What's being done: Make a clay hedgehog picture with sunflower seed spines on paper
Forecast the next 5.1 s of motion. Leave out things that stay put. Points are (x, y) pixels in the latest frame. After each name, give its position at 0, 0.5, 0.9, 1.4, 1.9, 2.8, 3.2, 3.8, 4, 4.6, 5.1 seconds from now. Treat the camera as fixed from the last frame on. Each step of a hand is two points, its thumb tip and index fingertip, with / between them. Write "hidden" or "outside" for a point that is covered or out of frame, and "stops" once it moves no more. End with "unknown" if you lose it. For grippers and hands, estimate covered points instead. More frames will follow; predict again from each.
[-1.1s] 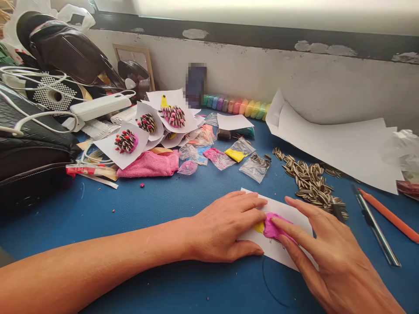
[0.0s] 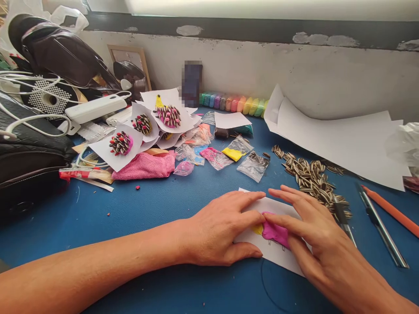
left hand: (262, 259)/(269, 222) (262, 259)/(268, 225) (263, 259)/(268, 225) (262, 260)/(267, 226) (262, 259)/(265, 226) (261, 259)/(267, 226) (262, 259)/(266, 226) (263, 260)/(267, 228) stops
right hand: (285, 225)/(264, 218) (284, 225)/(266, 216) (284, 221)/(260, 217) (284, 222)/(261, 221) (297, 228)/(272, 215) (303, 227)/(276, 212) (302, 231)/(273, 216) (311, 236)/(278, 218) (320, 238)/(288, 217) (321, 240)/(287, 220) (324, 240)/(286, 219)

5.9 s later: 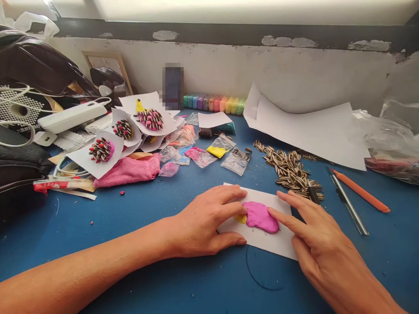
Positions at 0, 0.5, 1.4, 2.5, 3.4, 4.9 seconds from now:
left hand: (244, 244)/(247, 218) (244, 244)/(248, 218) (245, 243)/(247, 219) (244, 243)/(245, 219) (243, 243)/(248, 217) (241, 233)/(249, 215)
right hand: (299, 226)/(268, 209) (303, 227)/(270, 208) (289, 245)/(270, 228) (265, 246)/(248, 226) (263, 232)/(252, 213) (264, 208)/(246, 208)

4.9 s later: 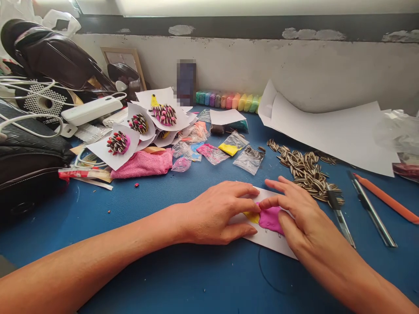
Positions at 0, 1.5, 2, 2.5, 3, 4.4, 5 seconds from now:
left hand: (254, 234)/(263, 216) (248, 229)/(260, 198) (248, 228)/(260, 196) (248, 228)/(260, 193) (248, 230)/(261, 196) (249, 229)/(260, 202) (248, 228)/(261, 205)
right hand: (280, 210)/(259, 209) (269, 215)/(256, 202) (277, 213)/(256, 202) (274, 211)/(256, 203) (293, 210)/(263, 197) (287, 216)/(259, 205) (296, 222)/(265, 205)

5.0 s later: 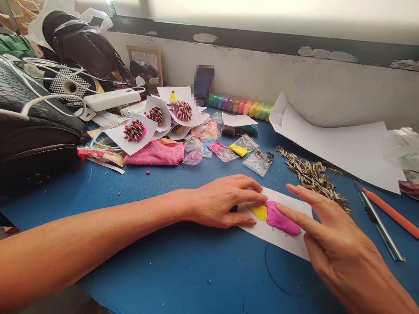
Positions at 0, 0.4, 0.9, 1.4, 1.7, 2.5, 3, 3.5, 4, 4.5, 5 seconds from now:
left hand: (257, 225)/(270, 205) (256, 224)/(270, 207) (256, 225)/(271, 208) (255, 224)/(271, 208) (255, 225)/(269, 208) (256, 225)/(270, 207) (256, 226)/(272, 207) (256, 224)/(276, 212) (256, 224)/(276, 215) (254, 223)/(275, 221) (256, 220)/(279, 224)
right hand: (307, 223)/(275, 205) (299, 229)/(270, 210) (300, 238)/(270, 212) (295, 238)/(272, 212) (301, 244)/(270, 216) (305, 236)/(275, 205) (318, 245)/(282, 210) (311, 258)/(280, 221) (302, 261)/(274, 226) (319, 247)/(294, 226) (312, 269)/(284, 230)

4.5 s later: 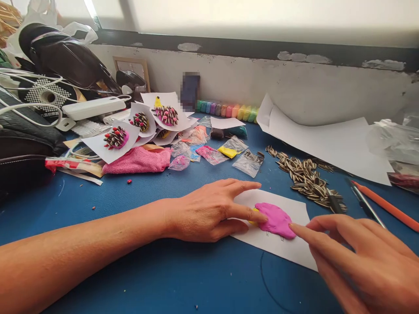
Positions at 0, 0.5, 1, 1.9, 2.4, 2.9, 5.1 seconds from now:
left hand: (246, 228)/(268, 224) (248, 225)/(273, 227) (245, 224)/(275, 219) (246, 228)/(266, 195) (247, 229)/(267, 198) (247, 229)/(267, 199) (269, 228)/(268, 243)
right hand: (318, 250)/(288, 228) (313, 277)/(278, 233) unknown

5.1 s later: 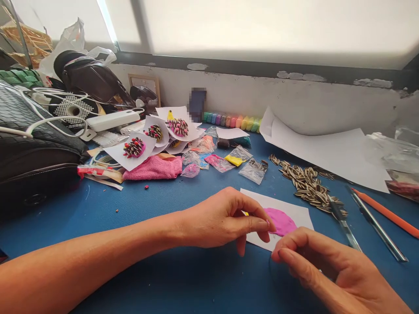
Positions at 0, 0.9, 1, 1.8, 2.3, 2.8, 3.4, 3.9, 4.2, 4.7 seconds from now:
small pinch of pink clay: hidden (282, 252) (282, 252) (279, 247) (294, 242) (307, 238) (294, 209) (286, 199) (278, 197) (278, 204)
left hand: (276, 228)/(275, 242) (292, 264)/(292, 280) (293, 261)/(298, 287) (299, 247)/(293, 265) (290, 243)/(266, 238) (282, 207)/(272, 209) (303, 207)/(287, 208) (307, 201)/(280, 208) (285, 188)/(263, 194) (265, 189)/(271, 195)

